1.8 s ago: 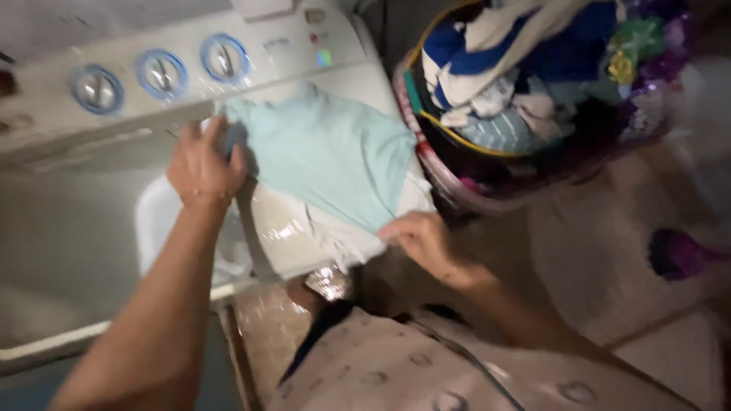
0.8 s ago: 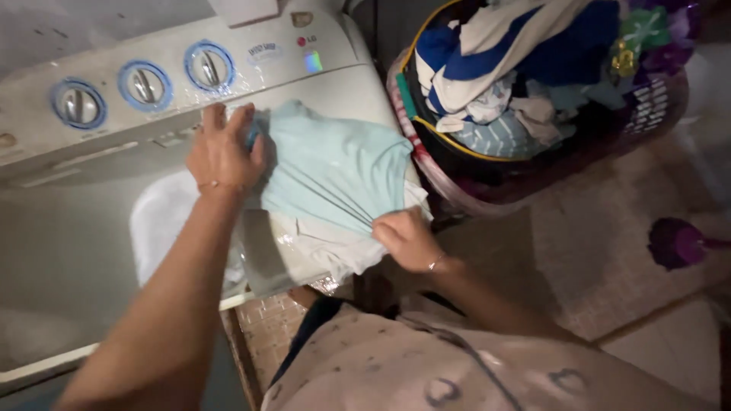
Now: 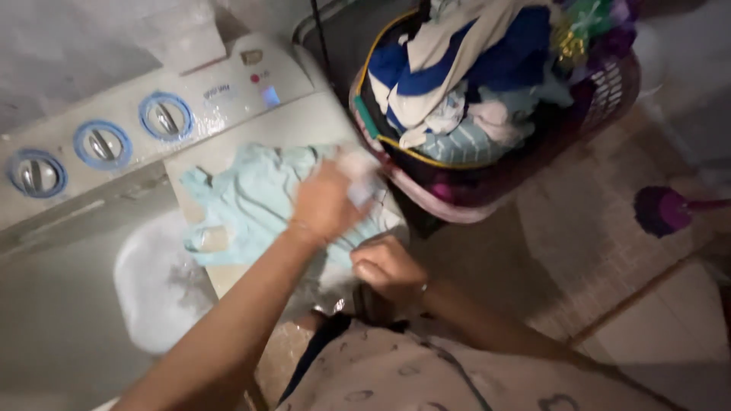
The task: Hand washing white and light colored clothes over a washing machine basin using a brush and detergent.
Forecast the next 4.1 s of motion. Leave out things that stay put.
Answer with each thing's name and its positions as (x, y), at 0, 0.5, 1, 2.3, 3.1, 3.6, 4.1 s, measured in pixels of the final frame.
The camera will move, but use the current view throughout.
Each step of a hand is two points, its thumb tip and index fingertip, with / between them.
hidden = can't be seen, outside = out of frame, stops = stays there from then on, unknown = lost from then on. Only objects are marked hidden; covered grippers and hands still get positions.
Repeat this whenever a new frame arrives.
blue and white scrub brush: (359, 177) (168, 201) (171, 185) (162, 200) (102, 194) stops
light blue tank top: (272, 205) (269, 206) (263, 227) (261, 220) (245, 156) (200, 208) (262, 153)
left hand: (357, 188)/(365, 157) (192, 182)/(155, 162) (216, 188)/(207, 159) (195, 205)/(178, 182) (225, 155)/(238, 121) (231, 210)/(233, 188) (278, 187)/(241, 160)
right hand: (360, 269)/(374, 271) (299, 161)/(309, 134) (333, 234)/(335, 234) (347, 215)/(362, 220) (251, 218)/(249, 174) (168, 198)/(170, 167) (236, 135)/(251, 137)

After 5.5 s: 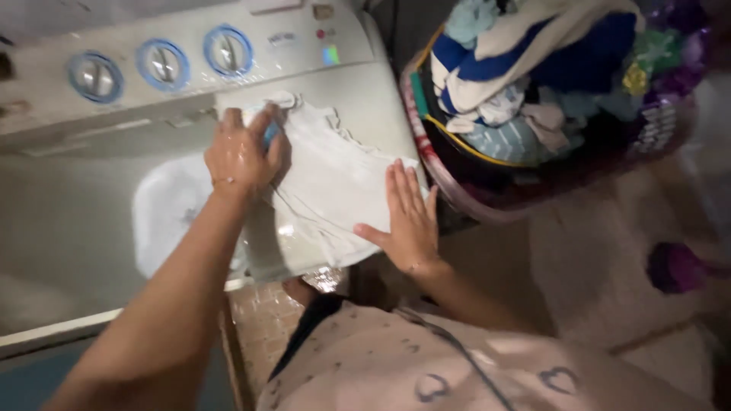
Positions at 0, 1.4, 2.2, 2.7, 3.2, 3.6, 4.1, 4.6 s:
blue and white scrub brush: (265, 129) (235, 177) (339, 157) (308, 116) (343, 153) (315, 127) (279, 113) (255, 112)
small white shirt: (331, 183) (318, 179) (347, 174) (347, 156) (299, 143) (350, 175) (354, 187) (337, 161)
left hand: (277, 137)/(271, 108) (272, 187)/(272, 166) (291, 139)/(287, 122) (321, 131)/(319, 108) (352, 175)/(357, 151) (323, 143)/(305, 143) (288, 141)/(307, 127) (280, 144)/(283, 120)
right hand: (358, 231)/(397, 168) (363, 238)/(355, 237) (383, 219)/(385, 215) (374, 209)/(381, 208) (378, 178)/(375, 168) (404, 181)/(412, 172) (404, 192)/(417, 186) (396, 110)/(390, 103)

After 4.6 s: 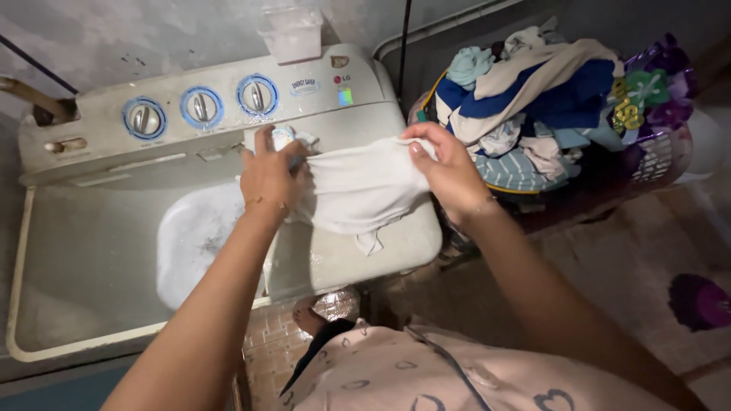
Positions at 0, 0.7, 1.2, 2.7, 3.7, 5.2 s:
blue and white scrub brush: (286, 146) (175, 62) (281, 175) (342, 143) (274, 141) (274, 141)
small white shirt: (360, 185) (315, 102) (330, 181) (352, 197) (379, 135) (589, 170)
left hand: (303, 175)/(306, 154) (223, 100)/(211, 79) (293, 186)/(291, 161) (358, 165)/(352, 134) (362, 118)/(358, 96) (310, 168)/(306, 147)
right hand: (408, 145)/(403, 140) (365, 65)/(361, 54) (402, 242)/(386, 238) (410, 219)/(414, 222) (383, 149)/(371, 136) (570, 170)/(578, 167)

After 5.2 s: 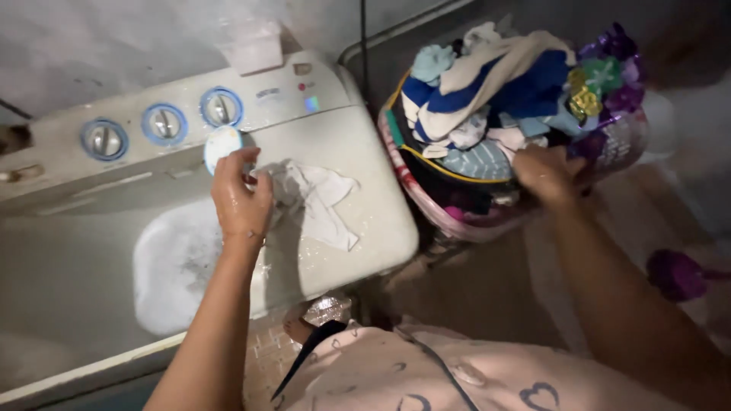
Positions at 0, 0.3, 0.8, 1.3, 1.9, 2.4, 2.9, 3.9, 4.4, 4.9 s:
blue and white scrub brush: (226, 150) (212, 142) (223, 172) (230, 182) (252, 154) (235, 156) stops
small white shirt: (537, 154) (527, 157) (508, 164) stops
left hand: (262, 174)/(255, 152) (233, 158)/(204, 140) (242, 184)/(209, 167) (252, 193)/(215, 179) (268, 179)/(264, 147) (316, 219)/(315, 200) stops
right hand: (519, 155)/(528, 152) (479, 154)/(484, 149) (343, 177)/(344, 169) (393, 188)/(403, 185) (320, 217)/(317, 216) (326, 203)/(327, 184) (354, 187)/(356, 186) (345, 201)/(347, 196) (345, 199)/(348, 198) (498, 209)/(488, 206)

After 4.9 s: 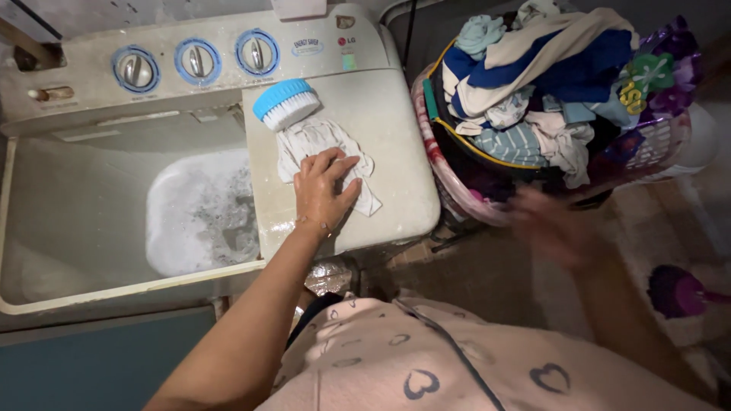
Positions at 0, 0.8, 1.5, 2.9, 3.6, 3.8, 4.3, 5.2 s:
blue and white scrub brush: (287, 104) (293, 102) (276, 60) (258, 123) (294, 123) (361, 153) (329, 106) (316, 100)
white tank top: (322, 154) (326, 160) (352, 99) (354, 128) (376, 125) (376, 101) (400, 108) (406, 112)
left hand: (358, 185)/(356, 162) (305, 123)/(280, 83) (289, 93)/(279, 39) (287, 134)/(281, 111) (308, 131)/(301, 106) (330, 136)/(325, 115) (347, 124)/(349, 101) (331, 115)/(331, 92)
right hand: (539, 199)/(528, 194) (350, 166)/(364, 158) (413, 58)/(382, 68) (383, 217)/(378, 212) (398, 200)/(402, 194) (404, 195)/(408, 190) (402, 192)/(407, 189) (408, 195)/(411, 188)

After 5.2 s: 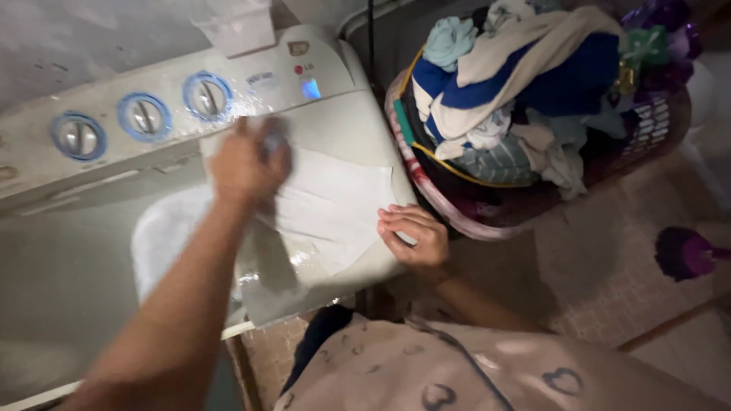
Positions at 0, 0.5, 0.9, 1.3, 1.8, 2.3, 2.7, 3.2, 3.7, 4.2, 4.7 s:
blue and white scrub brush: (270, 139) (187, 95) (177, 190) (219, 173) (332, 203) (227, 162) (272, 156) (332, 186) (238, 149) (381, 191) (243, 154)
white tank top: (329, 205) (299, 175) (301, 173) (312, 185) (308, 175) (318, 187) (319, 188) (289, 190) (309, 201) (284, 191) (311, 200)
left hand: (289, 151)/(286, 127) (215, 117)/(215, 95) (207, 192)/(156, 170) (252, 179)/(236, 164) (287, 201)/(287, 177) (253, 164)/(251, 146) (283, 164)/(276, 142) (306, 175)/(305, 152) (251, 150)/(249, 132) (346, 187)/(345, 158) (261, 161)/(253, 137)
right hand: (382, 226)/(384, 219) (347, 130)/(358, 122) (359, 234)/(337, 234) (380, 247)/(360, 248) (388, 246)/(368, 249) (392, 249)/(375, 250) (392, 247)/(373, 246) (404, 240)/(389, 242) (395, 243)/(383, 241) (397, 236)/(385, 237) (417, 215)/(414, 219)

